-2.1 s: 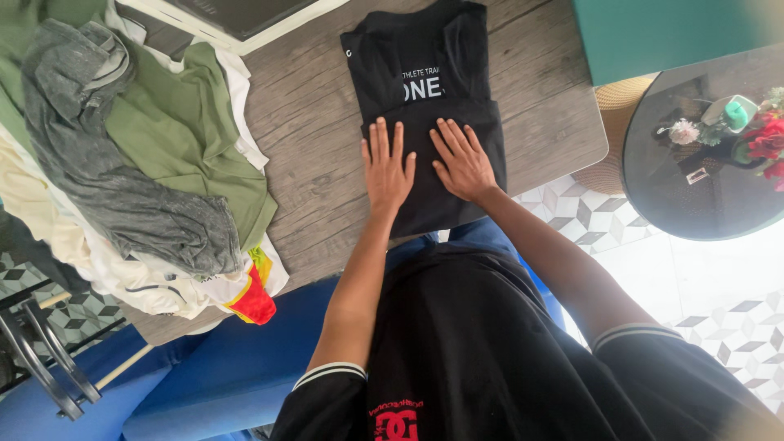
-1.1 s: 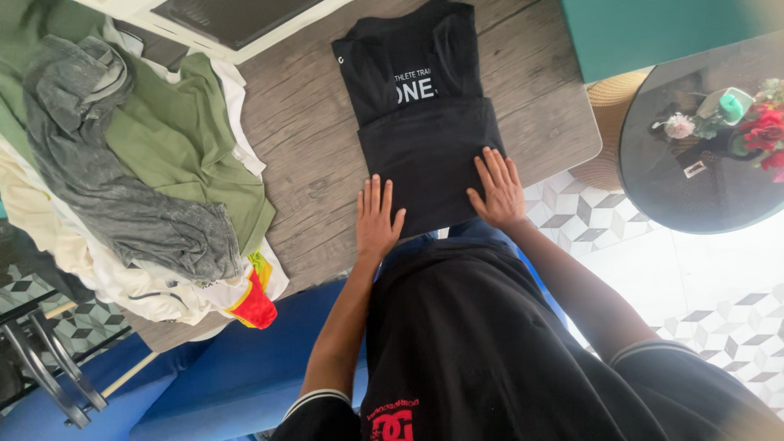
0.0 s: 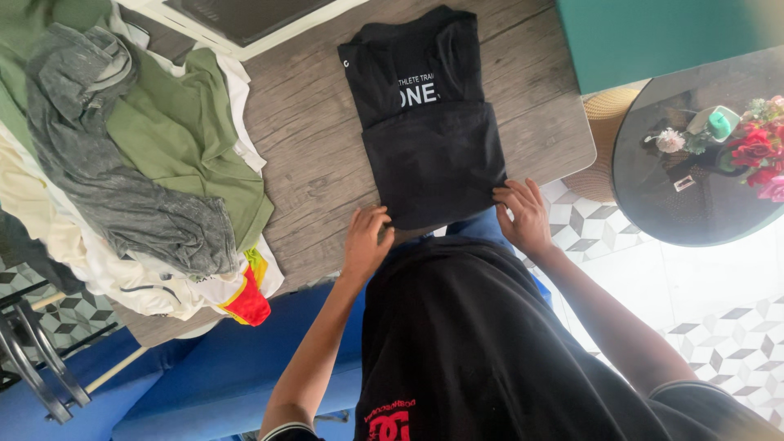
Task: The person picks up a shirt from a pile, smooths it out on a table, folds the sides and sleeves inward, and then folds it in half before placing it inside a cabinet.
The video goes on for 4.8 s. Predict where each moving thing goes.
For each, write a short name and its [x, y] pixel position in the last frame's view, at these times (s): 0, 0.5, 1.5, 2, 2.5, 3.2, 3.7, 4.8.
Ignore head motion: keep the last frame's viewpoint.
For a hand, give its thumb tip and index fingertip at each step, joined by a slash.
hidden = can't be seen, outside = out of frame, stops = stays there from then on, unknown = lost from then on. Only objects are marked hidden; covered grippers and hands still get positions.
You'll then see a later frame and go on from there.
black T-shirt: [425, 123] [430, 133] [422, 96] [418, 93] [415, 97] [413, 117] [417, 121] [426, 134]
left hand: [391, 228]/[387, 220] [390, 233]/[385, 223] [349, 69]/[339, 65] [365, 134]/[350, 132] [366, 155]/[361, 157] [363, 145]/[361, 158] [361, 147]/[366, 160] [355, 103]/[356, 121]
right hand: [500, 205]/[497, 200] [509, 195]/[505, 186] [469, 32]/[474, 20] [503, 112]/[503, 103] [486, 135]/[492, 131] [480, 124]/[483, 129] [479, 130]/[485, 131] [480, 86]/[488, 90]

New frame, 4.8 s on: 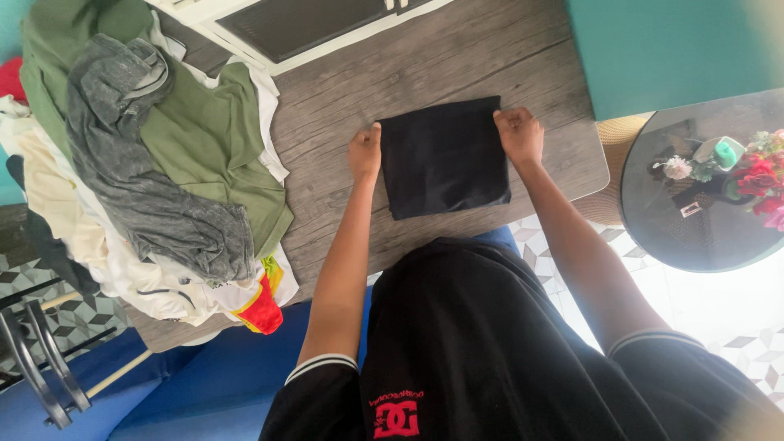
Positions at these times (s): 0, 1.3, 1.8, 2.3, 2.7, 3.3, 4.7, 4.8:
left hand: [377, 125]/[376, 142] [425, 147]/[412, 122] [424, 146]/[411, 119] [445, 172]/[439, 142] [403, 186]/[386, 160] [412, 175]/[396, 147] [390, 57]/[369, 43] [389, 13]/outside
right hand: [496, 114]/[503, 118] [437, 140]/[443, 106] [456, 158]/[465, 123] [447, 175]/[450, 145] [488, 173]/[499, 143] [466, 161]/[474, 128] [439, 76]/[444, 45] [422, 38]/outside

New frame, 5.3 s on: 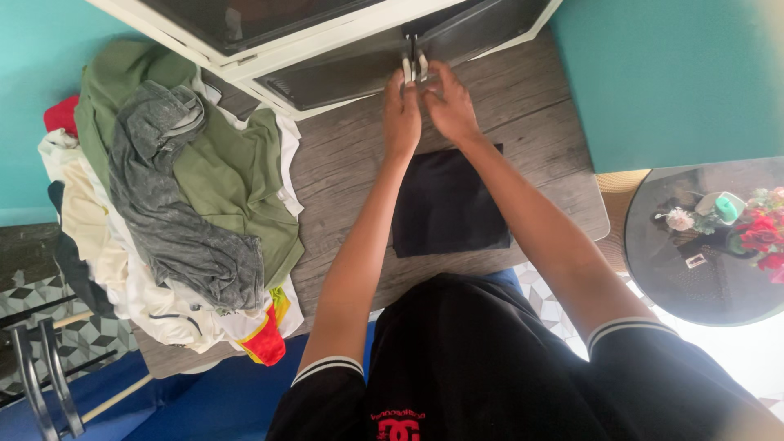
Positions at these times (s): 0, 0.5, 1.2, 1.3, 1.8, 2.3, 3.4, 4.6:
black T-shirt: [450, 202] [450, 202] [450, 202] [450, 202] [450, 202] [446, 230] [440, 207] [365, 87]
tinted cabinet door: [333, 71] [318, 129] [272, 166] [271, 167] [278, 178] stops
tinted cabinet door: [478, 31] [515, 87] [577, 91] [585, 94] [597, 75] stops
left hand: [408, 84]/[403, 70] [394, 188]/[376, 173] [292, 223]/[281, 222] [286, 224]/[275, 223] [330, 239]/[303, 232] [415, 241]/[398, 230] [387, 208]/[383, 201] [305, 57]/[288, 46]
right hand: [427, 92]/[430, 63] [492, 153]/[509, 134] [589, 138]/[617, 121] [594, 144]/[628, 125] [523, 205]/[531, 196] [481, 226]/[508, 209] [484, 189]/[489, 172] [396, 22]/[398, 14]

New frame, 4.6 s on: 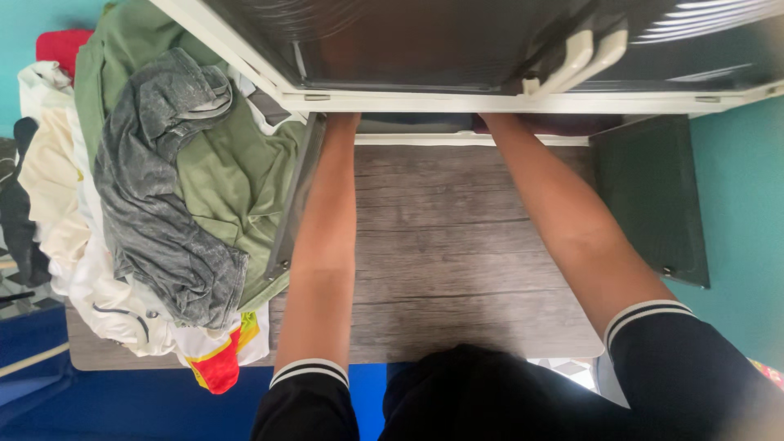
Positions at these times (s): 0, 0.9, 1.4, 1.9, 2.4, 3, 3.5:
black T-shirt: [414, 123] [405, 119] [414, 158] stops
tinted cabinet door: [298, 190] [298, 190] [298, 190] [298, 190] [287, 177] [315, 181] [381, 155]
tinted cabinet door: [649, 196] [649, 196] [649, 196] [649, 196] [607, 171] [606, 172] [583, 181]
left hand: [359, 60]/[346, 41] [361, 94]/[357, 90] [418, 201]/[404, 167] [349, 286]/[328, 263] [287, 271]/[248, 250] [331, 288]/[316, 264] [431, 263]/[444, 228]
right hand: [463, 64]/[467, 55] [443, 92]/[442, 82] [527, 236]/[532, 217] [637, 300]/[652, 290] [633, 296]/[655, 276] [608, 286]/[636, 266] [545, 280]/[583, 253]

